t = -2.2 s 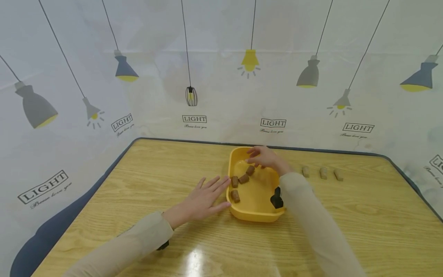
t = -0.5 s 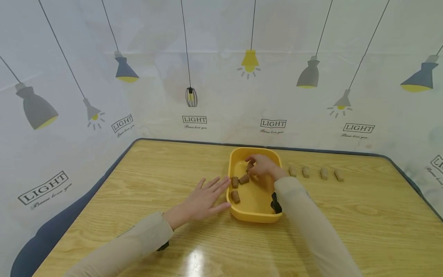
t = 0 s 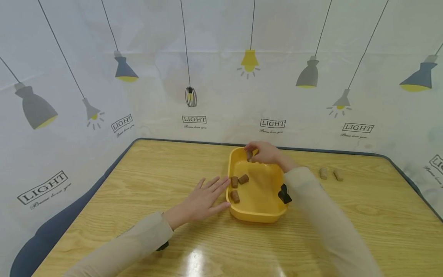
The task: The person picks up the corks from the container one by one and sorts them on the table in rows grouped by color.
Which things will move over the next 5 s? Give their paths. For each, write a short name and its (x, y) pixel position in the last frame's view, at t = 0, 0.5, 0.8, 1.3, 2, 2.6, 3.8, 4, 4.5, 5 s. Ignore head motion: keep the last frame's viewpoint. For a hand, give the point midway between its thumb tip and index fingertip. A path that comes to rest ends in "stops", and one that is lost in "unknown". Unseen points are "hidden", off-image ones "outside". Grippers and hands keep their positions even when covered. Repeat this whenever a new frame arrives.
dark brown cork: (249, 155) (261, 157) (271, 163) (288, 174) (298, 187) stops
right hand: (247, 154) (257, 156) (267, 162) (282, 171) (293, 185) (291, 187) (254, 154) (249, 155) (242, 163) (240, 173)

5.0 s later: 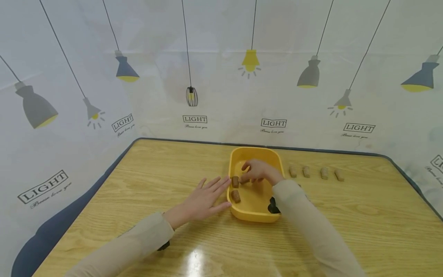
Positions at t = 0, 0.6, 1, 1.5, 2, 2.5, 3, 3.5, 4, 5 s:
dark brown cork: (244, 179) (245, 179) (245, 166) (251, 157) (263, 167) (287, 173) (307, 183) (311, 190) (311, 190) hidden
right hand: (241, 173) (241, 173) (243, 164) (249, 157) (261, 166) (282, 171) (302, 181) (306, 186) (306, 187) (257, 153)

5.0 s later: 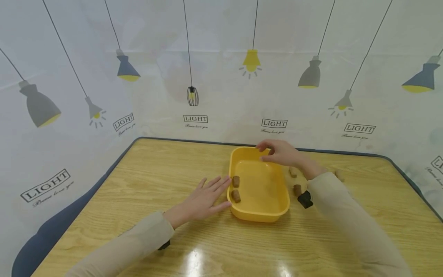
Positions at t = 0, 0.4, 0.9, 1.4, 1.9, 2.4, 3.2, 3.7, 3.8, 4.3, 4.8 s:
dark brown cork: (236, 182) (236, 182) (236, 182) (236, 182) (236, 181) (240, 171) (263, 167) (283, 168) (288, 170) (314, 179) (327, 188)
right hand: (257, 153) (246, 155) (239, 166) (237, 177) (237, 179) (241, 171) (261, 168) (279, 168) (284, 169) (309, 177) (322, 184)

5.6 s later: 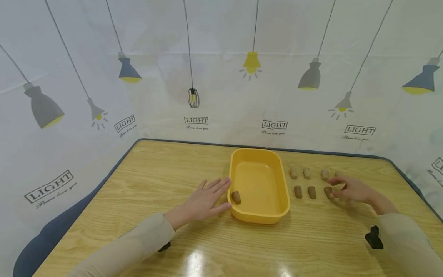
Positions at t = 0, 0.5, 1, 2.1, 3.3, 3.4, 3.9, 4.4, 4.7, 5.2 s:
dark brown cork: (237, 197) (237, 197) (237, 197) (237, 197) (238, 189) (240, 185) (252, 172) (275, 172) (292, 173) (324, 185)
right hand: (323, 185) (297, 161) (258, 153) (240, 187) (240, 187) (241, 184) (253, 173) (273, 172) (290, 173) (321, 182)

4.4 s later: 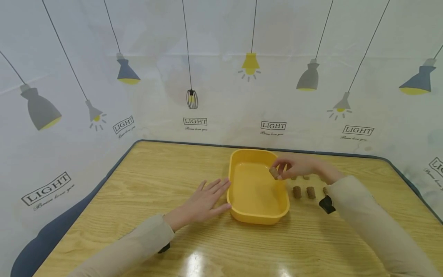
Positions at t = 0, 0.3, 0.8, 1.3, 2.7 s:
dark brown cork: (274, 172) (291, 174) (323, 186) (338, 192) (343, 193)
right hand: (272, 172) (289, 174) (320, 182) (334, 189) (341, 189)

